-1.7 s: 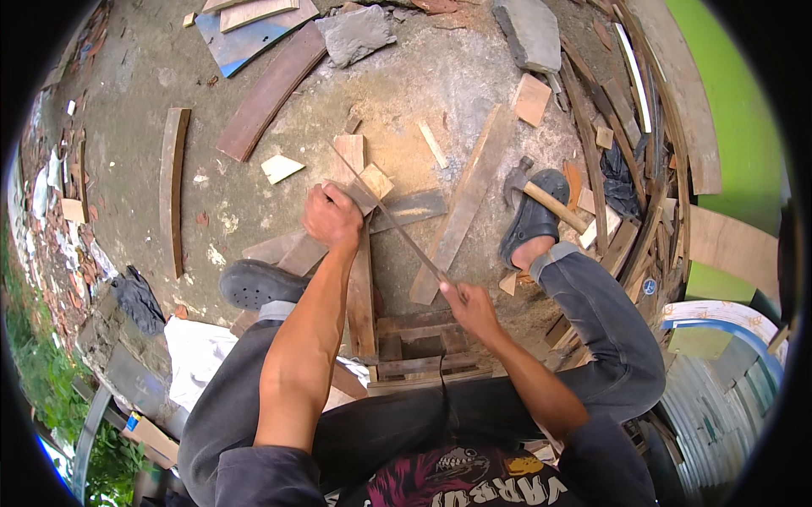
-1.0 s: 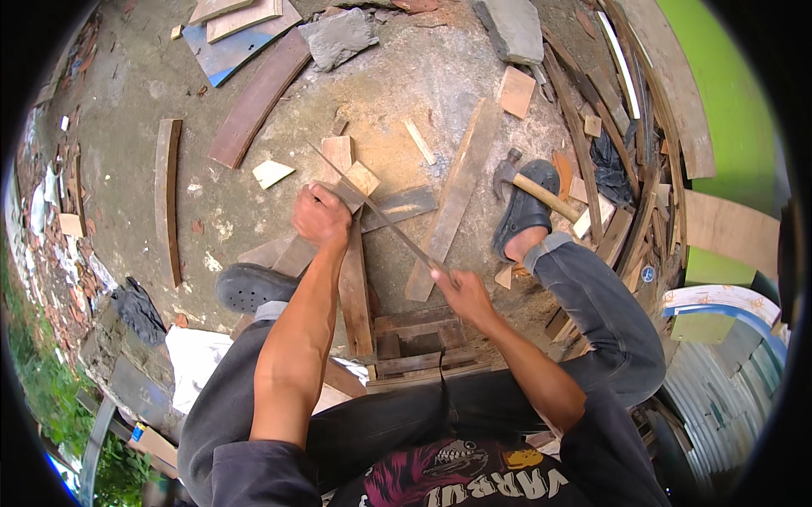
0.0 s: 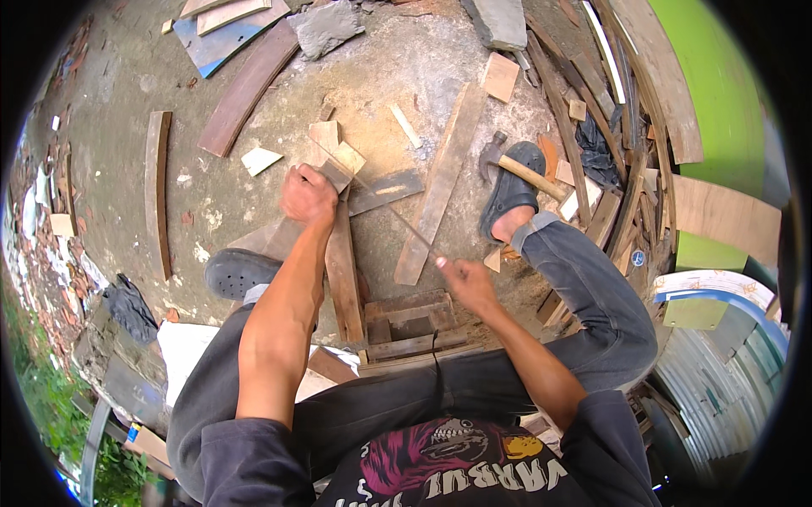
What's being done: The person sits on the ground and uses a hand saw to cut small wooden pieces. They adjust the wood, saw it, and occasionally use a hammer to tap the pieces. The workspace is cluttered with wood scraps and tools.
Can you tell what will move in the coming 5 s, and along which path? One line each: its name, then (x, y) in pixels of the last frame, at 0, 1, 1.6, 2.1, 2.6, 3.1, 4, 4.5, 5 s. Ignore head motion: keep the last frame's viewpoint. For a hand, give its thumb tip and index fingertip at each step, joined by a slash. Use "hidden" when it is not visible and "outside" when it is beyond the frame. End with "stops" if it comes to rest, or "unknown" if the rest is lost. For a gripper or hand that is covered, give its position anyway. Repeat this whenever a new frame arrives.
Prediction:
hand saw: (397, 218) (370, 192) (376, 160) (367, 152) (381, 168) (374, 164) (397, 190) (358, 131) (394, 155)
left hand: (303, 165)/(304, 170) (306, 164)/(301, 166) (309, 164)/(309, 168) (311, 164)/(311, 166) (310, 166)/(312, 168) (307, 165)/(311, 169) (308, 168)/(311, 170) (310, 167)/(313, 169) (329, 159)/(318, 165)
right hand: (437, 259)/(451, 281) (408, 242)/(431, 250) (437, 198)/(440, 227) (416, 198)/(418, 201) (420, 201)/(435, 208) (416, 196)/(429, 204) (430, 217)/(440, 221) (406, 172)/(422, 186) (438, 223)/(440, 212)

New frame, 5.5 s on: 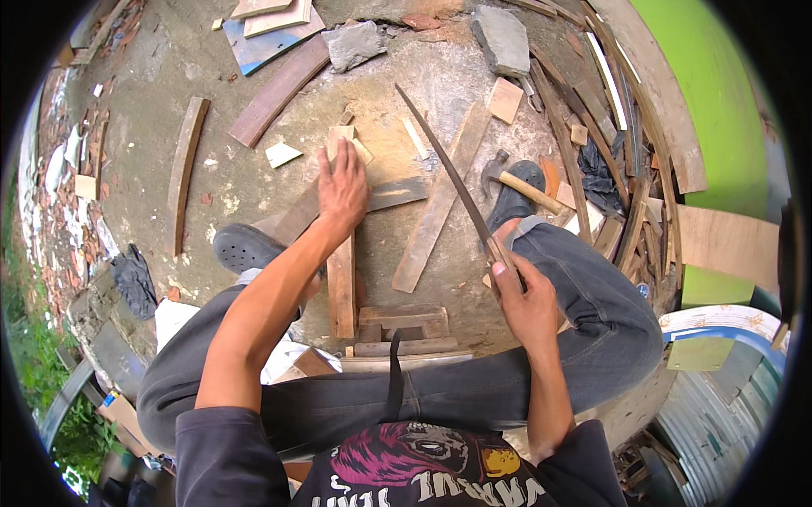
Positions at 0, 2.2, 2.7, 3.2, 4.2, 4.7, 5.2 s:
hand saw: (462, 193) (361, 146) (381, 165) (385, 167) (376, 156) (399, 187) (373, 141)
brown wooden beam with pale cut end: (298, 219) (290, 234) stops
left hand: (367, 182)/(358, 156) (311, 179)/(309, 181) stops
right hand: (498, 266)/(500, 253) (401, 174)/(408, 175) (423, 205)/(432, 208) (423, 208)/(431, 206) (415, 200)/(424, 198) (438, 227)/(447, 218) (416, 186)/(427, 182)

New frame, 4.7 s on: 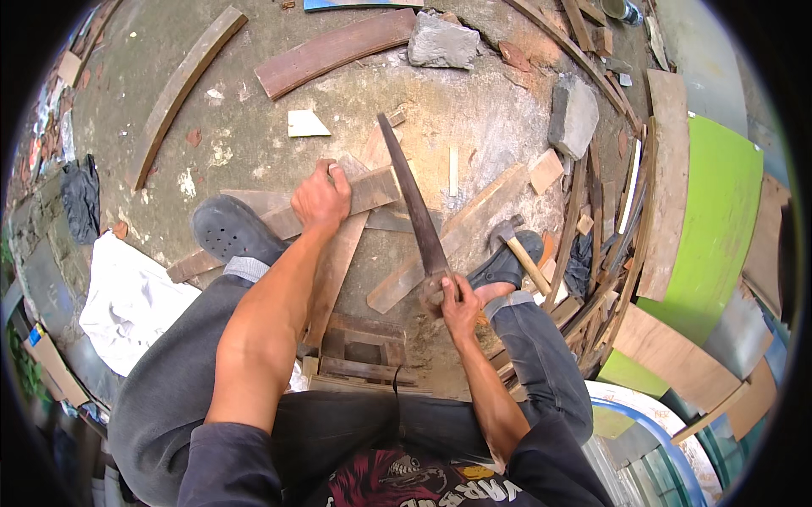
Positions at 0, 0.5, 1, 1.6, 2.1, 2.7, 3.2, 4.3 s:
hand saw: (417, 213) (417, 158) (413, 149) (415, 198) (414, 152) (414, 213) (422, 168) (562, 304)
brown wooden beam with pale cut end: (287, 221) (287, 220) (291, 218) (287, 220) (292, 219) (297, 220) (297, 220) (361, 252)
left hand: (335, 167)/(330, 165) (336, 168)/(332, 166) (338, 166)/(332, 163) (337, 168)/(331, 165) (338, 165)/(332, 161) (332, 165)/(325, 161) (334, 161)/(327, 160) (418, 228)/(404, 200)
right hand: (443, 271)/(452, 263) (444, 228)/(451, 224) (436, 217)/(443, 210) (444, 263)/(453, 255) (438, 217)/(445, 212) (442, 272)/(447, 263) (439, 228)/(446, 223) (557, 353)/(565, 327)

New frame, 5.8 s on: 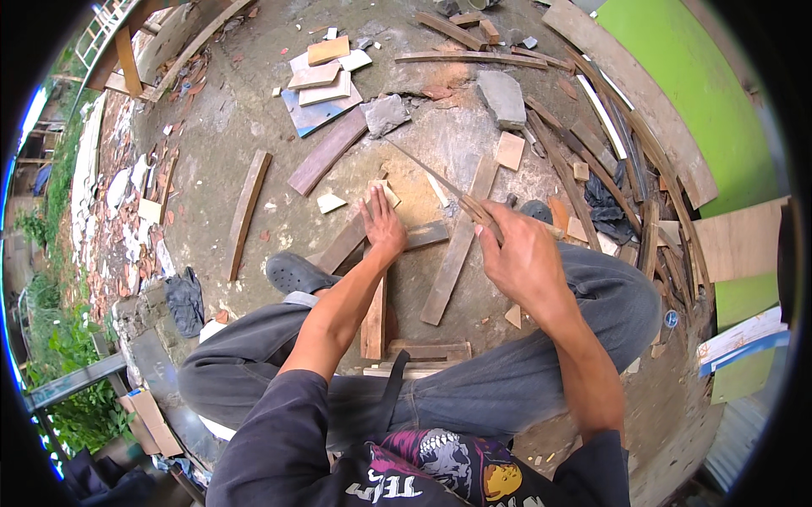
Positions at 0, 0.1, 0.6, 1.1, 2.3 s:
hand saw: (448, 185) (448, 184) (481, 167) (483, 157) (468, 148)
left hand: (401, 224)/(381, 193) (402, 222)/(390, 201) (436, 214)/(403, 188) (452, 207)/(408, 191) (443, 251)/(423, 259)
right hand: (485, 231)/(489, 208) (484, 230)/(488, 206) (513, 206)/(518, 184) (515, 192)/(518, 166) (497, 181)/(500, 162)

